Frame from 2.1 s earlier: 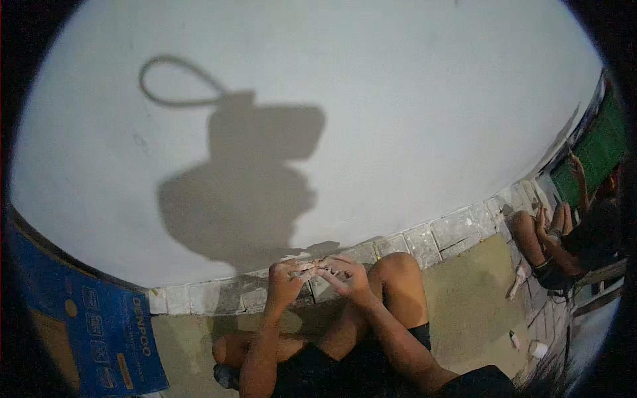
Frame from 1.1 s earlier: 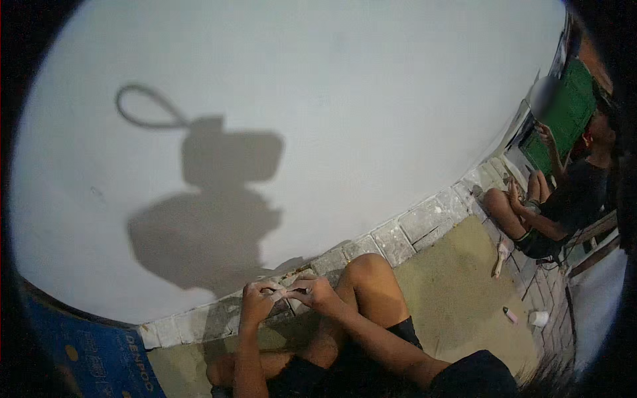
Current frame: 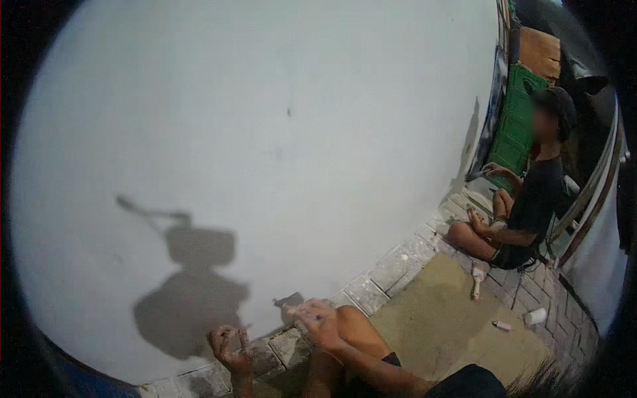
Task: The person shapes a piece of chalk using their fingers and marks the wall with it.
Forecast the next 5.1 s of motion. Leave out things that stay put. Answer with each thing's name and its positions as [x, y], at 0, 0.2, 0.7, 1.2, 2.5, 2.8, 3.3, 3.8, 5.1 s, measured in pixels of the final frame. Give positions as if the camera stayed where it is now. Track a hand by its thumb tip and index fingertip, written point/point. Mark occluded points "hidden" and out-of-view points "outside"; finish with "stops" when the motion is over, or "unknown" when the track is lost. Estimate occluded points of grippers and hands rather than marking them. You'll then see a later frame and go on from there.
small grey chalk-like stick: [302, 312] [312, 270] [288, 206] [286, 205] [275, 194] [277, 200] [273, 184] [272, 184] [273, 195]
left hand: [240, 332]/[236, 330] [217, 327]/[197, 321] [211, 323]/[174, 309] stops
right hand: [294, 315]/[292, 310] [304, 268]/[305, 265] [291, 212]/[295, 204] [288, 213]/[292, 204] [280, 208]/[283, 200] [280, 209]/[282, 202] [277, 197]/[280, 190] [276, 201]/[280, 193] [276, 203]/[280, 196]

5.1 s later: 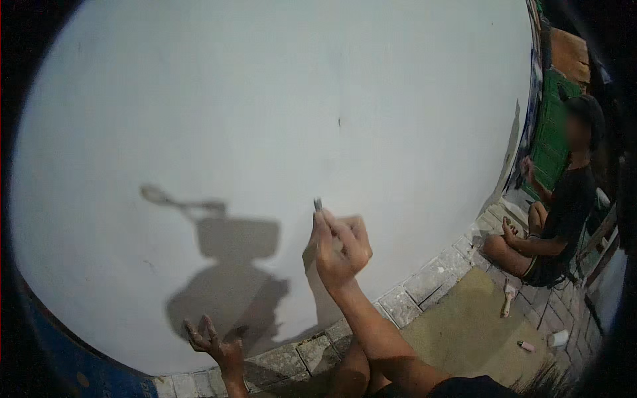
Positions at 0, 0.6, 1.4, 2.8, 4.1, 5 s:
small grey chalk-like stick: [318, 207] [326, 187] [323, 206] [316, 215] [311, 261] [307, 327]
left hand: [243, 329]/[204, 317] [243, 331]/[204, 318] [244, 331]/[204, 319] [243, 331]/[204, 318] [240, 332]/[202, 318] [243, 334]/[216, 320]
right hand: [322, 216]/[326, 209] [328, 205]/[334, 199] [328, 214]/[331, 208] [319, 223]/[323, 218] [319, 261]/[321, 259] [313, 333]/[303, 334]

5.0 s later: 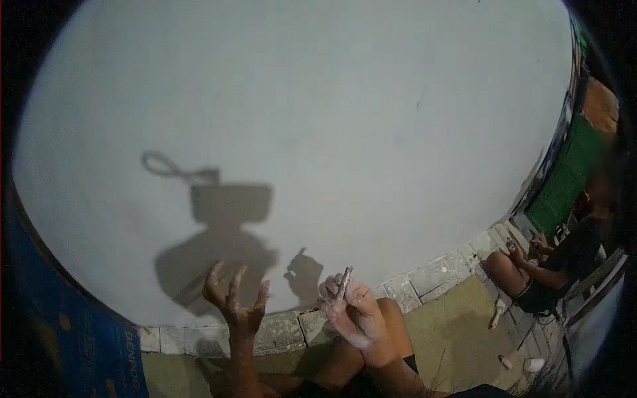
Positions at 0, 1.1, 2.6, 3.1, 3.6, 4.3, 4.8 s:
small grey chalk-like stick: [344, 282] [294, 312] [298, 307] [301, 305] [307, 302] stops
left hand: [265, 289]/[243, 270] [286, 320]/[287, 309] [293, 318]/[291, 304] [294, 320]/[296, 303] [302, 318]/[302, 303] [300, 317]/[298, 300] [301, 312]/[297, 299]
right hand: [350, 287]/[338, 289] [299, 319]/[292, 313] [304, 311]/[296, 307] [305, 309]/[298, 306] [310, 305]/[304, 304] stops

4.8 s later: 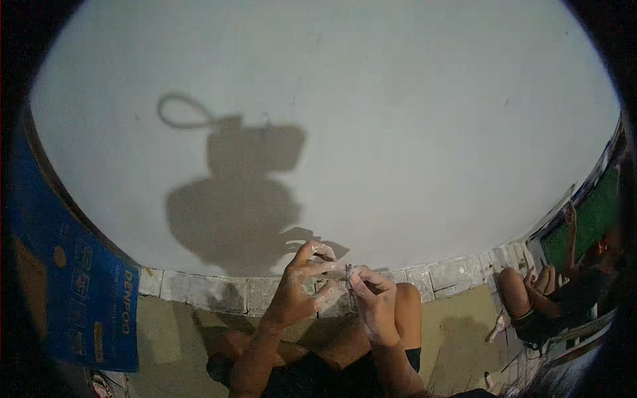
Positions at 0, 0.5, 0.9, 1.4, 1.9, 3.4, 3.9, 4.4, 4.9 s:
small grey chalk-like stick: [348, 273] [338, 270] [340, 272] [338, 272] [386, 275] [457, 214] [457, 211] [449, 204] [454, 210]
left hand: [342, 282]/[340, 266] [339, 278]/[335, 262] [340, 277]/[337, 265] [336, 273]/[336, 264] [334, 263]/[328, 251] [256, 242]/[226, 217] unknown
right hand: [350, 278]/[346, 277] [343, 279]/[345, 275] [342, 279]/[344, 274] [345, 279]/[345, 272] [383, 273]/[385, 265] [455, 218]/[462, 216] [455, 217]/[463, 213] [450, 214]/[455, 213] [449, 215]/[457, 211]

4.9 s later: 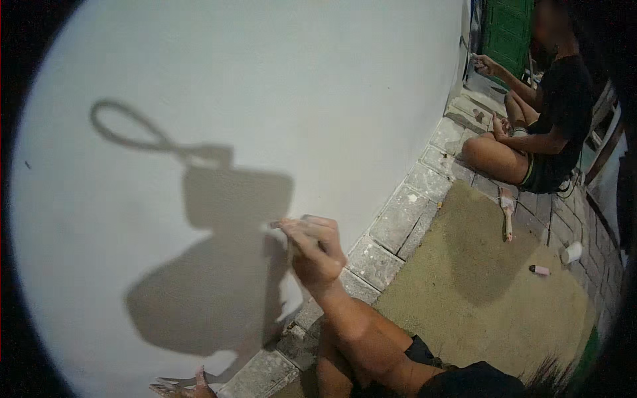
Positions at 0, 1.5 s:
small grey chalk-like stick: [278, 225] [247, 200]
right hand: [280, 235]/[278, 229] [269, 223]/[266, 213]

